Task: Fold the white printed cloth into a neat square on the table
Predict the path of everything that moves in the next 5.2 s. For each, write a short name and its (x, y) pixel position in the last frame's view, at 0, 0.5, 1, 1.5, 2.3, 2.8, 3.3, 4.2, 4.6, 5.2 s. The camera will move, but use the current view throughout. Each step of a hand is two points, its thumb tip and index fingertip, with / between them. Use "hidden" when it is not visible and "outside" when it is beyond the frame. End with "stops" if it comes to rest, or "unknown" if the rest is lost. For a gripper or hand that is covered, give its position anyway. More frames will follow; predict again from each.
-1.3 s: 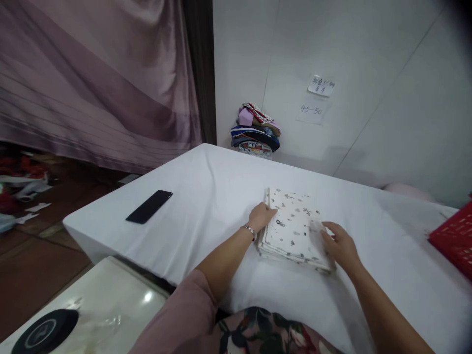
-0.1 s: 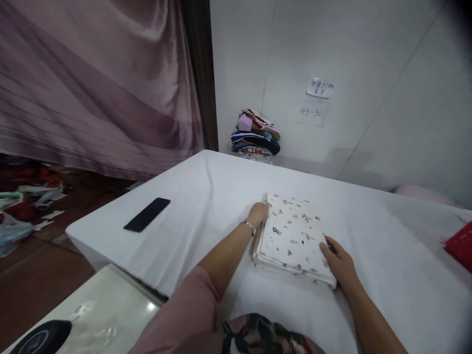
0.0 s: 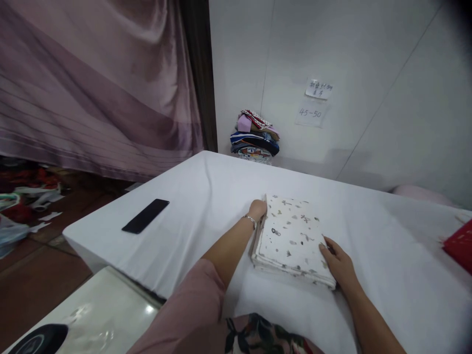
left hand: (268, 204)/(266, 205) (268, 199)/(268, 199) (267, 199)/(267, 201) (270, 194)/(270, 198) (270, 199)/(273, 198) (272, 194)/(271, 195) (274, 194)/(268, 194) (271, 215)/(264, 207) (270, 216)/(269, 219) (266, 221)/(269, 219)
right hand: (321, 246)/(323, 238) (321, 246)/(323, 239) (321, 240)/(324, 232) (310, 205)/(315, 202) (310, 203)/(313, 204) (310, 204)/(313, 205) (310, 204)/(313, 205) (319, 219)/(324, 213) (293, 221)/(291, 218) (271, 217)/(274, 219)

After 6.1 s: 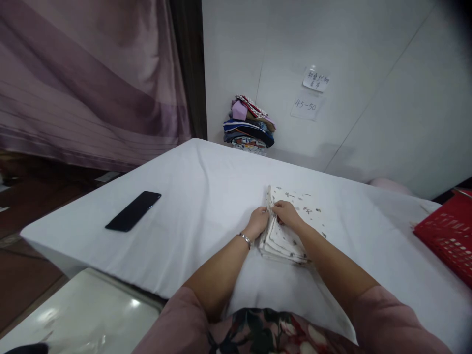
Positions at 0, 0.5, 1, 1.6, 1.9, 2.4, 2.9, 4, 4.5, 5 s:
right hand: (273, 209)/(272, 210) (281, 216)/(273, 209) (277, 192)/(277, 183) (281, 190)/(283, 188) (274, 191)/(275, 190) (274, 191)/(274, 189) (272, 195)/(273, 188) (275, 217)/(273, 206) (271, 213)/(266, 203) (280, 234)/(273, 226)

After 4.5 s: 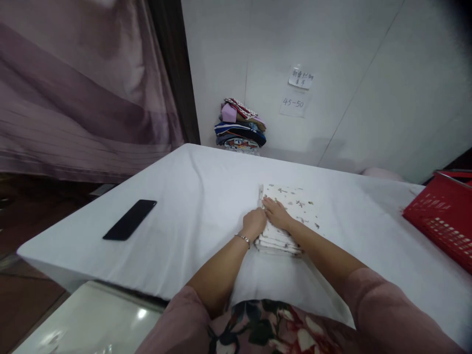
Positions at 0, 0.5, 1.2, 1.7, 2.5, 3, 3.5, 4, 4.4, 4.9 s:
left hand: (263, 211)/(261, 216) (266, 210)/(263, 216) (264, 237)/(260, 228) (265, 246)/(262, 227) (263, 242)/(261, 228) (263, 239)/(262, 228) (261, 240)/(258, 227) (269, 245)/(262, 245) (269, 245)/(262, 240) (266, 241)/(260, 240)
right hand: (266, 210)/(261, 201) (275, 229)/(268, 222) (270, 236)/(269, 241) (267, 243)/(265, 241) (270, 246)/(266, 244) (272, 237)/(271, 239) (274, 236)/(273, 239) (273, 239)/(272, 241) (273, 241)/(270, 239) (272, 243)/(268, 240)

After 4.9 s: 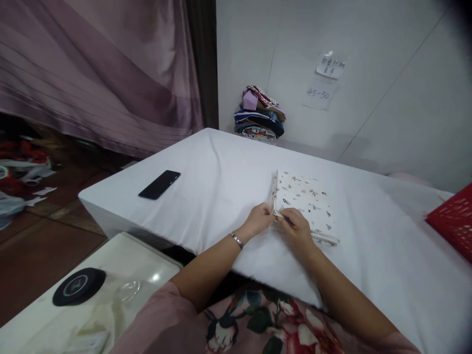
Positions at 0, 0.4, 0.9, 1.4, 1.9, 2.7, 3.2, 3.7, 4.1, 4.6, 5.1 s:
left hand: (276, 217)/(270, 215) (271, 209)/(269, 208) (272, 214)/(267, 216) (271, 214)/(267, 217) (275, 211)/(268, 214) (273, 212)/(267, 215) (275, 215)/(270, 216) (274, 216)/(270, 215) (274, 218)/(270, 218) (274, 219)/(270, 221) (280, 200)/(273, 203)
right hand: (281, 218)/(277, 215) (281, 217)/(278, 214) (282, 215)/(279, 213) (277, 218)/(273, 214) (276, 223)/(269, 217) (327, 241)/(328, 222) (336, 238)/(329, 228) (338, 240)/(330, 228) (330, 240)/(325, 222) (281, 209)/(278, 200) (281, 211)/(277, 200)

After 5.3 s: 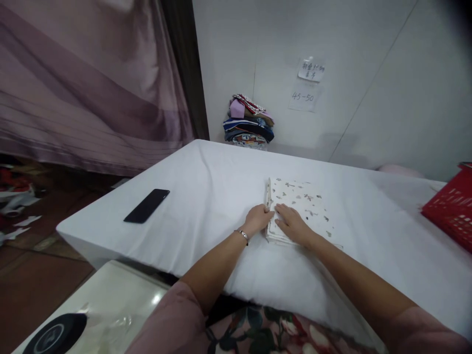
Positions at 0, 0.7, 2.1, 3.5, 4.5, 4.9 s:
left hand: (273, 213)/(268, 216) (272, 204)/(269, 207) (277, 185)/(274, 188) (273, 186)/(270, 187) (275, 192)/(269, 197) (274, 200)/(268, 200)
right hand: (277, 221)/(273, 209) (286, 211)/(285, 201) (293, 193)/(293, 189) (279, 192)/(279, 185) (271, 217)/(270, 206) (272, 217)/(270, 206)

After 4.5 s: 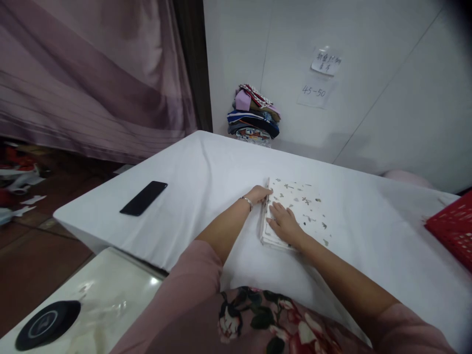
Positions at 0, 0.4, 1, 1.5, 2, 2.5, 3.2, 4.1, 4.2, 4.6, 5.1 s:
left hand: (275, 194)/(268, 198) (273, 201)/(266, 201) (275, 207)/(266, 210) (273, 209)/(266, 211) (272, 209)/(265, 210) (269, 210)/(265, 212) (283, 214)/(281, 202) stops
right hand: (269, 219)/(268, 207) (269, 220)/(268, 208) (268, 238)/(267, 225) (272, 236)/(271, 235) (266, 243)/(266, 237) (266, 243)/(264, 240) (271, 253)/(263, 242) (283, 200)/(284, 191) (274, 193)/(274, 183) (264, 189)/(264, 181) (263, 187)/(263, 180)

